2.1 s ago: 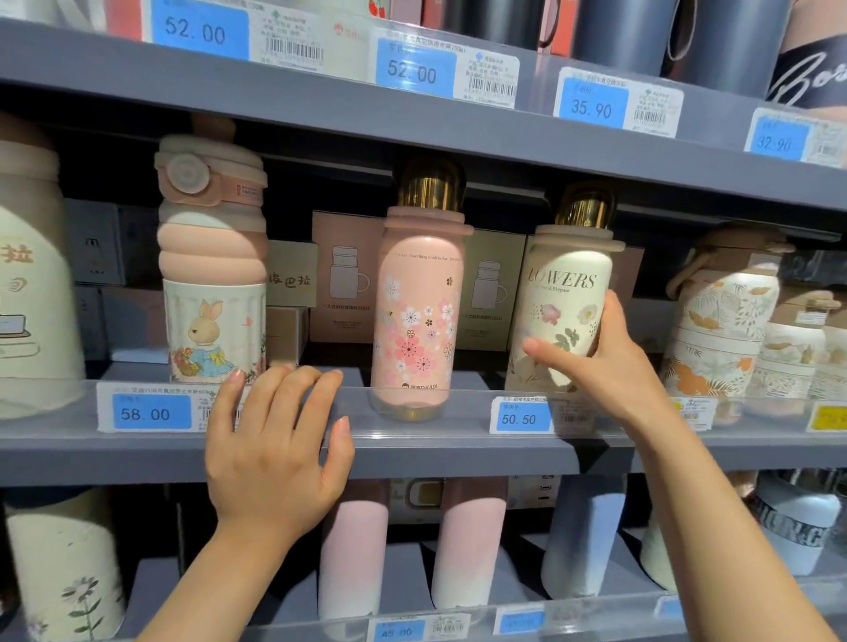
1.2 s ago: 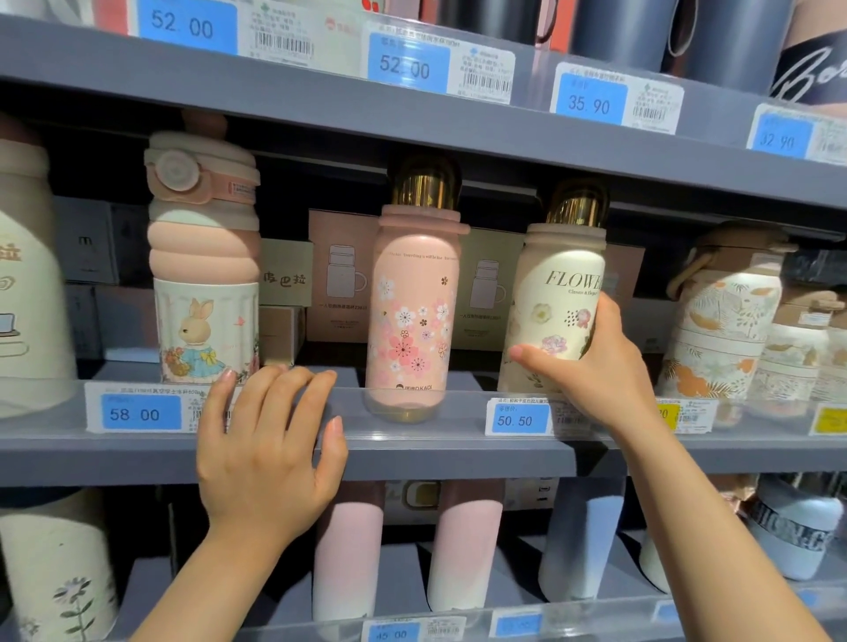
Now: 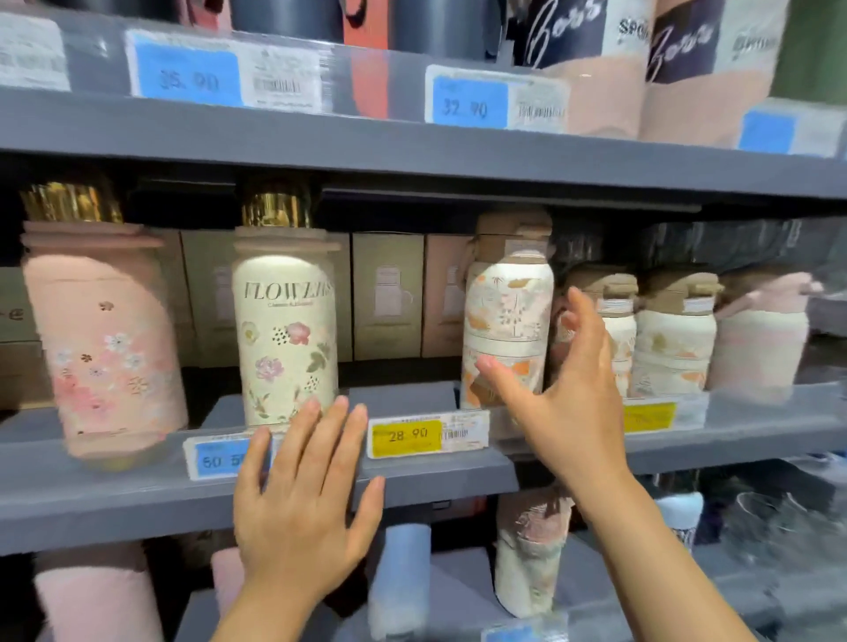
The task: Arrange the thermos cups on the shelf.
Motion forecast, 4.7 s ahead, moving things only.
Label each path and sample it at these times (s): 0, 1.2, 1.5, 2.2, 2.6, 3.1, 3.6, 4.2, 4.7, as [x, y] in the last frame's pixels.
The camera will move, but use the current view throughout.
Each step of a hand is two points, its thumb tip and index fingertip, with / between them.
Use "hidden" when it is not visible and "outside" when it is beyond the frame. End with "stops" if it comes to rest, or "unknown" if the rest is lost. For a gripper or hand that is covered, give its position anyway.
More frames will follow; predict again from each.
tall leaf-patterned thermos with brown lid: [507, 318] [465, 312] [466, 316] [476, 315] [430, 315] stops
short leaf-patterned thermos with brown lid: [606, 331] [606, 331] [606, 331] [606, 331] [606, 331] [606, 331] [606, 331] [570, 342] [565, 343]
left hand: [367, 460]/[350, 398] [369, 456]/[349, 397] [368, 457]/[348, 398] [366, 458]/[349, 399] [369, 457]/[350, 397] [365, 455]/[348, 396] [404, 445]/[361, 396] [449, 435]/[425, 388] [449, 437]/[425, 388]
right hand: [484, 362]/[573, 284] [431, 367]/[486, 282] [448, 379]/[495, 274] [426, 371]/[504, 276] [386, 371]/[457, 285] [449, 354]/[519, 264] [550, 357]/[642, 271] [530, 367]/[606, 270] [529, 378]/[597, 271]

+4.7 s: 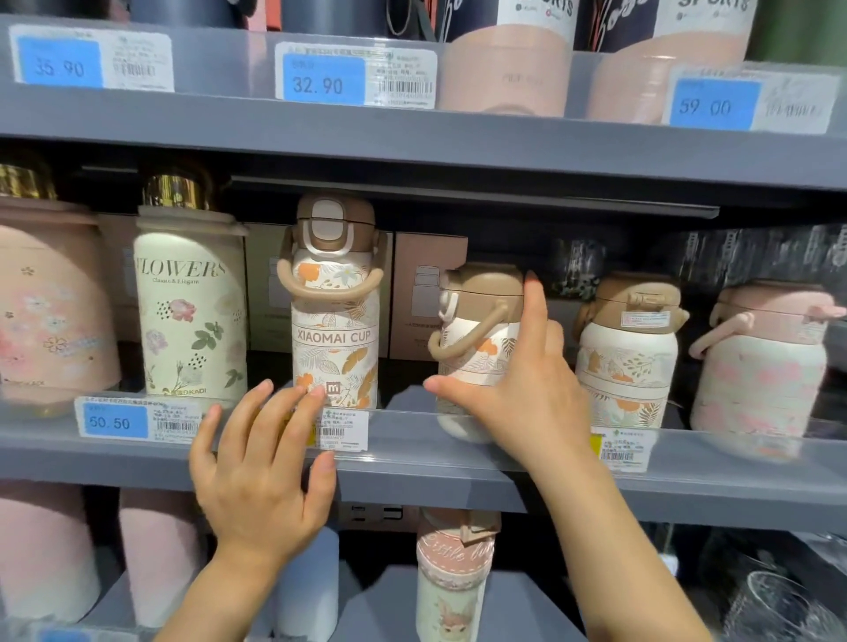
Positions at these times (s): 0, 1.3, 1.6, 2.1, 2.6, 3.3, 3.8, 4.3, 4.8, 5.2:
short leaf-patterned thermos with brown lid: [627, 355] [627, 355] [627, 355] [621, 361] [609, 359] [606, 358] [599, 356] stops
short pink thermos with handle: [758, 368] [758, 368] [758, 368] [758, 368] [758, 368] [758, 368] [758, 368] [758, 368] [745, 360] [729, 361]
right hand: [427, 384]/[527, 273] [444, 384]/[520, 274] [582, 360]/[658, 289] [591, 383]/[689, 282] [546, 373]/[675, 277] [576, 390]/[678, 285] [569, 382]/[663, 283] [569, 383]/[668, 277] [689, 383]/[841, 312] [731, 394]/[841, 291]

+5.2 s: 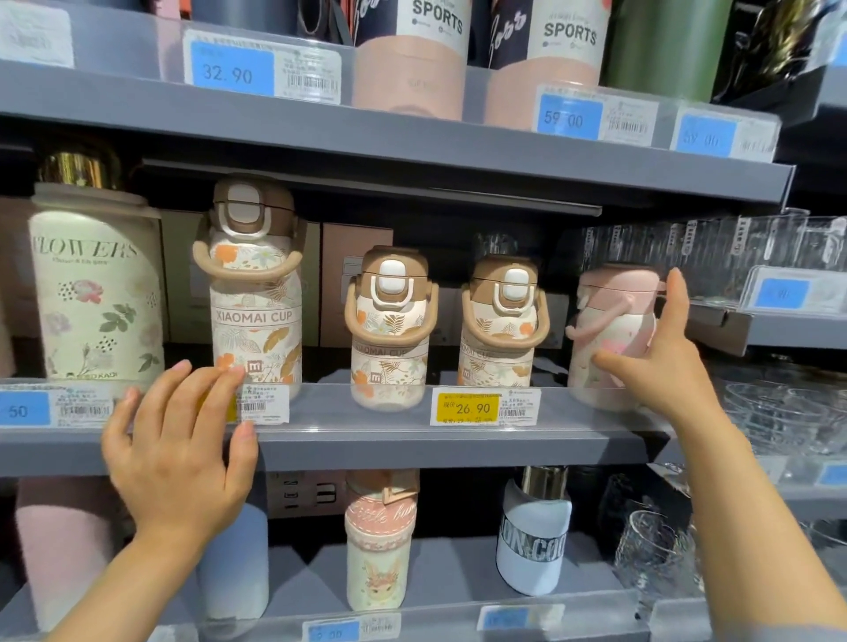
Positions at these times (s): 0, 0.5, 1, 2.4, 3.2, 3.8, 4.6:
left hand: [238, 406]/[227, 363] [239, 407]/[227, 363] [239, 407]/[228, 364] [238, 408]/[228, 363] outside/[16, 611] outside outside
right hand: [605, 359]/[677, 272] [586, 353]/[678, 274] [590, 368]/[636, 276] [582, 364]/[664, 291] [77, 623]/[77, 611] outside outside

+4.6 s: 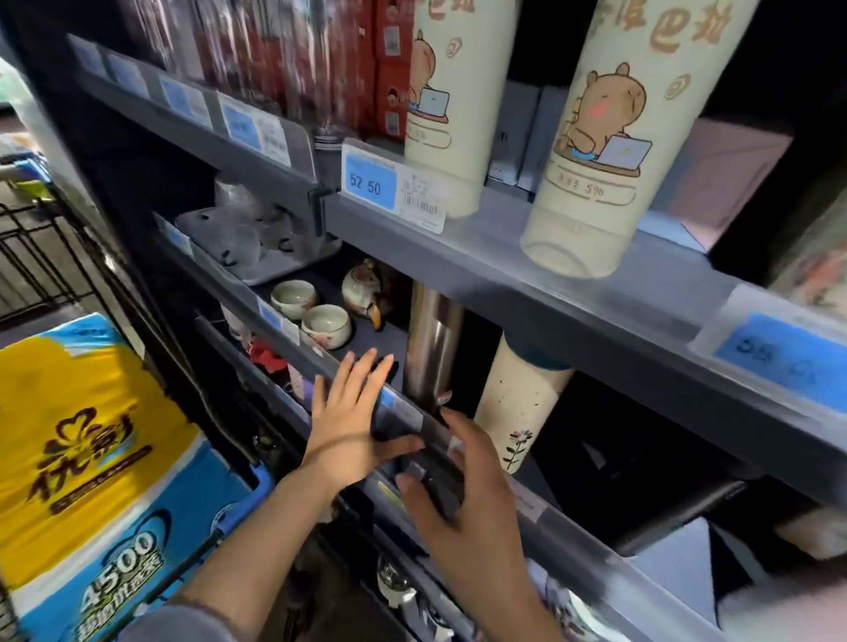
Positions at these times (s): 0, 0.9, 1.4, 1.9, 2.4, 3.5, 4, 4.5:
stainless steel thermos with red sticker: [431, 344] [444, 333] [442, 326] [443, 327] [434, 329] [421, 332] stops
left hand: [425, 443]/[390, 352] [356, 394]/[354, 348] [355, 396]/[356, 352] [351, 394]/[355, 354] [351, 394]/[355, 356] stops
right hand: [398, 478]/[431, 417] [406, 336]/[474, 335] [393, 339]/[469, 342] [398, 348]/[461, 347] [398, 356]/[437, 356] [472, 394]/[558, 393] [488, 408]/[561, 395] [469, 391]/[555, 397]

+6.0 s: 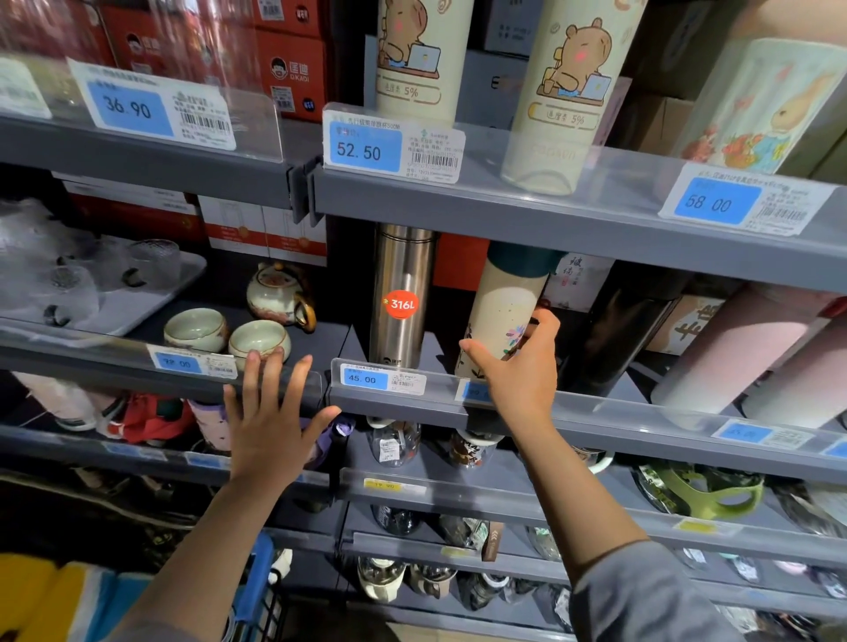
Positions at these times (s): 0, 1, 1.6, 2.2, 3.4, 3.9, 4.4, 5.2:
black patterned thermos: [619, 331] [619, 331] [617, 336] [613, 335] [589, 335] stops
left hand: [337, 401]/[305, 370] [437, 413]/[422, 368] [473, 415]/[452, 371] [476, 415]/[454, 372] [476, 414]/[454, 374] [473, 413]/[455, 372] [471, 414]/[456, 371] [657, 448]/[639, 395]
right hand: [463, 338]/[525, 312] [564, 379]/[623, 351] [585, 357]/[622, 333] [584, 359]/[615, 341] [554, 354]/[599, 337] [550, 350]/[604, 340] [546, 344]/[605, 340] [742, 384]/[795, 345]

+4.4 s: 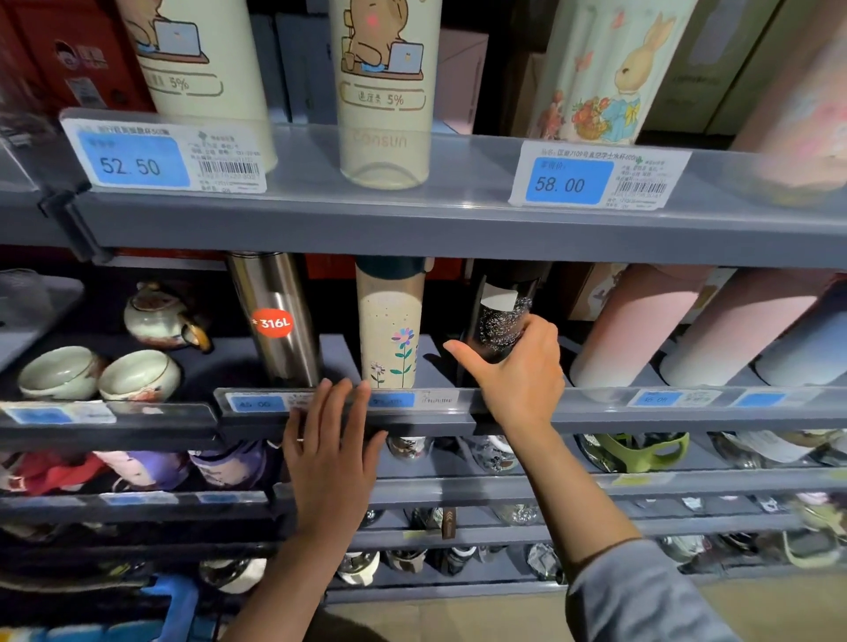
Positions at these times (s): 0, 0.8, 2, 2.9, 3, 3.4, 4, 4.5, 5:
pink and white gradient thermos: [635, 331] [635, 331] [626, 328] [610, 326] [608, 326] [604, 320] stops
pink and white gradient thermos: [738, 331] [738, 331] [738, 331] [738, 331] [738, 331] [738, 331] [730, 322] [726, 323] [719, 325]
left hand: [379, 424]/[357, 381] [569, 432]/[548, 380] [560, 441]/[542, 386] [555, 444]/[541, 386] [555, 444]/[541, 386] [555, 443]/[540, 386] [565, 424]/[537, 390] [567, 421]/[534, 389] [579, 418]/[533, 389]
right hand: [447, 340]/[513, 325] [642, 359]/[695, 310] [609, 363]/[641, 320] [588, 358]/[622, 314] [587, 357]/[621, 314] [583, 355]/[618, 313] [704, 356]/[745, 308] [709, 368]/[732, 315] [704, 367]/[727, 312]

